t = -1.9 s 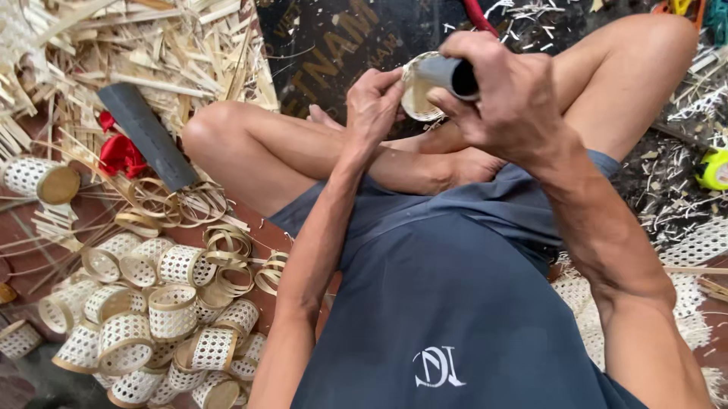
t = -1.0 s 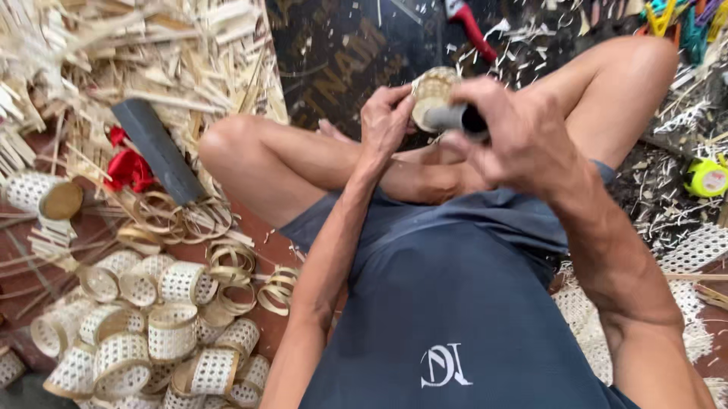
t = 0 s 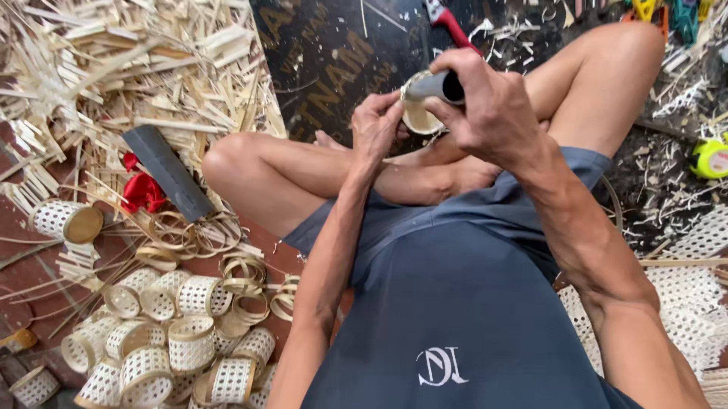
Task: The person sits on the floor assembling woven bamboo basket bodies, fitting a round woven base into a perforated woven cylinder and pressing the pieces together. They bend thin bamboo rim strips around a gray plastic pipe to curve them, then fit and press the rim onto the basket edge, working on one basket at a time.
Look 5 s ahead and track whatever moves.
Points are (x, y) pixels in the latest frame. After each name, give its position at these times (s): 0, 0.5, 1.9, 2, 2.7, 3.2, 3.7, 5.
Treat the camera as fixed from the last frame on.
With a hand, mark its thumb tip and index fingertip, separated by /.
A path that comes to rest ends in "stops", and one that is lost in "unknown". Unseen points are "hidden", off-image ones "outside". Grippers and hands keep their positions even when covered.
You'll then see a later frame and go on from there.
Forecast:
light gray plastic pipe: (435, 86) (446, 82) (457, 58) (445, 64) (426, 124) outside (406, 14) (423, 17)
small woven bamboo basket: (424, 105) (427, 86) (424, 59) (423, 61) (417, 104) (389, 100) (393, 101) (403, 84)
left hand: (401, 99)/(403, 93) (402, 102)/(403, 96) (397, 49)/(399, 39) (397, 51)/(400, 40) (396, 93)/(397, 87) (362, 92)/(361, 86) (369, 100)/(362, 88) (381, 134)/(361, 95)
right hand: (422, 102)/(437, 59) (429, 100)/(448, 58) (450, 68)/(483, 19) (433, 76)/(462, 27) (424, 134)/(435, 87) outside (414, 62)/(419, 46) (435, 114)/(457, 91)

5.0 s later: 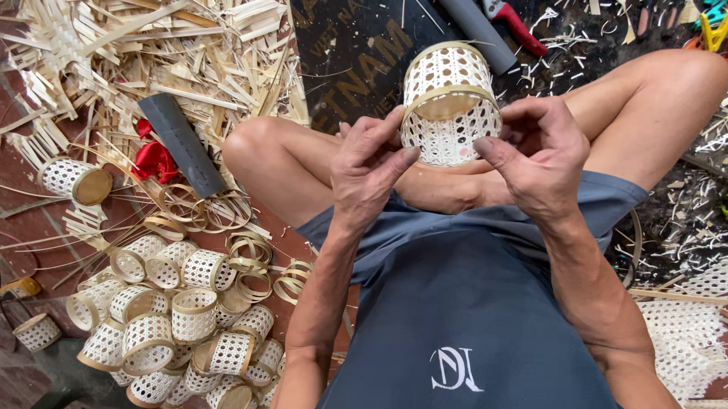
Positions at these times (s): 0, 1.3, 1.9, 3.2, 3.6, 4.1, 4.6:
small woven bamboo basket: (450, 105) (470, 145) (454, 146) (436, 102) stops
left hand: (417, 154)/(403, 111) (431, 181)/(429, 133) (416, 151)/(419, 123) (414, 88)/(410, 73) (396, 76)/(396, 67) (401, 76)/(399, 69) (402, 80)/(397, 70)
right hand: (480, 140)/(508, 119) (504, 118)/(485, 135) (490, 115)/(446, 124) outside outside outside outside

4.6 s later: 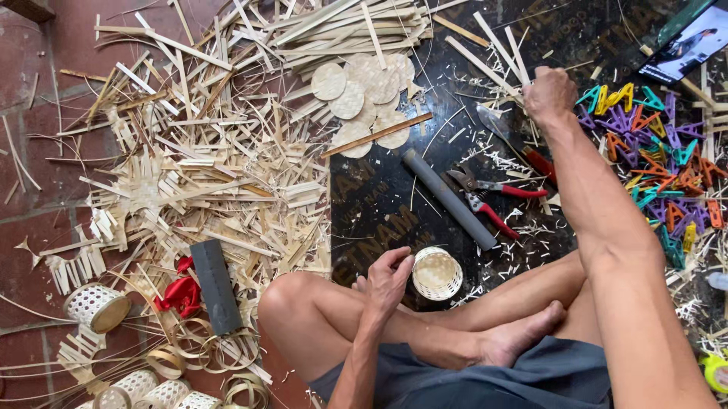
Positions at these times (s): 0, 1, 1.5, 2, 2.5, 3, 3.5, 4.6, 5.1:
light gray plastic pipe: (449, 199) (449, 199) (449, 199) (449, 199) (449, 199) (447, 195) (470, 199) (469, 285) (512, 395)
brownish bamboo strip: (511, 40) (533, 86) (454, 74) (396, 64) stops
pale thin bamboo rim strip: (516, 55) (516, 55) (526, 70) (533, 82) (540, 94) (631, 150) (670, 260) (577, 379) (490, 342)
left hand: (411, 257)/(407, 247) (413, 252)/(412, 244) (415, 250)/(411, 243) (414, 254)/(411, 248) (410, 253)/(407, 247) (451, 175)/(418, 175) (471, 189)/(484, 186) (447, 292)/(484, 304) (492, 389)/outside
right hand: (519, 77)/(530, 75) (602, 53)/(605, 55) (452, 61)/(454, 60) unknown

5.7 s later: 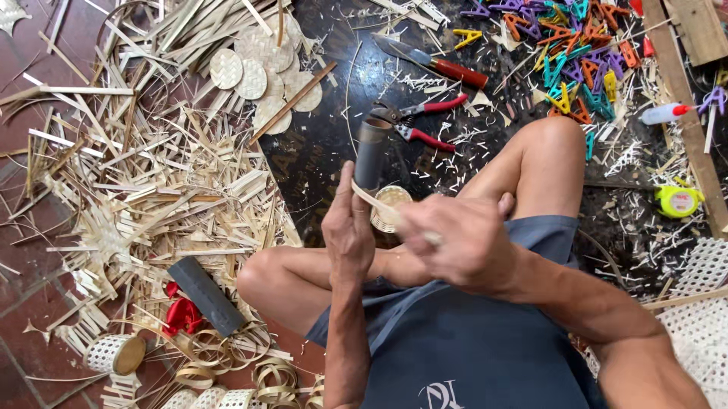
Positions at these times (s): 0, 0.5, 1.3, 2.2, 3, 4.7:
light gray plastic pipe: (367, 170) (455, 300) (426, 188) (424, 233) (292, 164) (328, 214)
pale thin bamboo rim strip: (381, 207) (450, 321) (420, 199) hidden (393, 161) (338, 247)
left hand: (361, 192)/(350, 166) (446, 284)/(470, 296) (416, 212)/(399, 176) (408, 236)/(414, 237) (317, 149)/(310, 136) (343, 256)/(350, 250)
right hand: (406, 232)/(411, 214) (475, 242)/(457, 256) (438, 202)/(447, 200) (413, 236)/(404, 204) (370, 186)/(382, 183) (529, 7)/outside

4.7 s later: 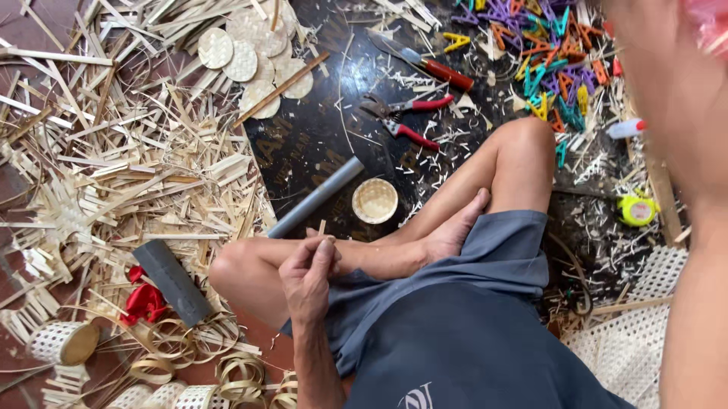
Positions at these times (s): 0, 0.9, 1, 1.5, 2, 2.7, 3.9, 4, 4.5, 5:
pale thin bamboo rim strip: (321, 233) (313, 235) (313, 234) (336, 240) (323, 236) (368, 240) (307, 233) (312, 234) (330, 231) (327, 237)
dark metal snips: hidden (392, 242) (391, 243) (390, 264) (394, 265) (444, 202) (411, 233) (413, 240) (408, 249) (415, 253)
left hand: (325, 242)/(333, 237) (350, 238)/(350, 233) (351, 240)/(352, 235) (355, 253)/(355, 255) (363, 253)/(358, 257) (270, 275)/(281, 277) (374, 241)/(372, 230) (377, 244)/(376, 233) (379, 252)/(377, 243) (388, 258)/(387, 244)
right hand: (516, 18)/(512, 9) (399, 257)/(403, 240) (401, 258)/(408, 243) (403, 269)/(405, 289) (403, 283)/(417, 282) (453, 225)/(439, 232) (413, 242)/(431, 230) (415, 250)/(426, 241) (417, 269)/(414, 271) (427, 271)/(422, 275)

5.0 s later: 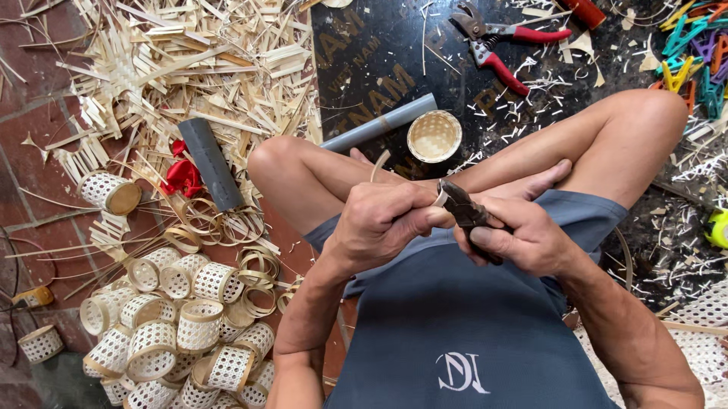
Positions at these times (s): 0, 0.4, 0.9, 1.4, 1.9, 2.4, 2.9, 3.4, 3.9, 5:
pale thin bamboo rim strip: (377, 168) (380, 179) (370, 184) (386, 185) (554, 139) (500, 173) (473, 154) (439, 128) stops
dark metal snips: (465, 212) (472, 225) hidden hidden hidden hidden hidden hidden hidden hidden
left hand: (439, 210)/(442, 194) (445, 217)/(444, 210) (332, 189)/(342, 184) (276, 181)/(284, 175) (407, 148)/(396, 135) (389, 161)/(402, 148) (363, 151)/(380, 151) (426, 195)/(435, 178) (435, 173)/(437, 165) (432, 170)/(433, 168)
right hand: (473, 235)/(465, 238) (474, 243)/(466, 225) (584, 58)/(594, 55) unknown

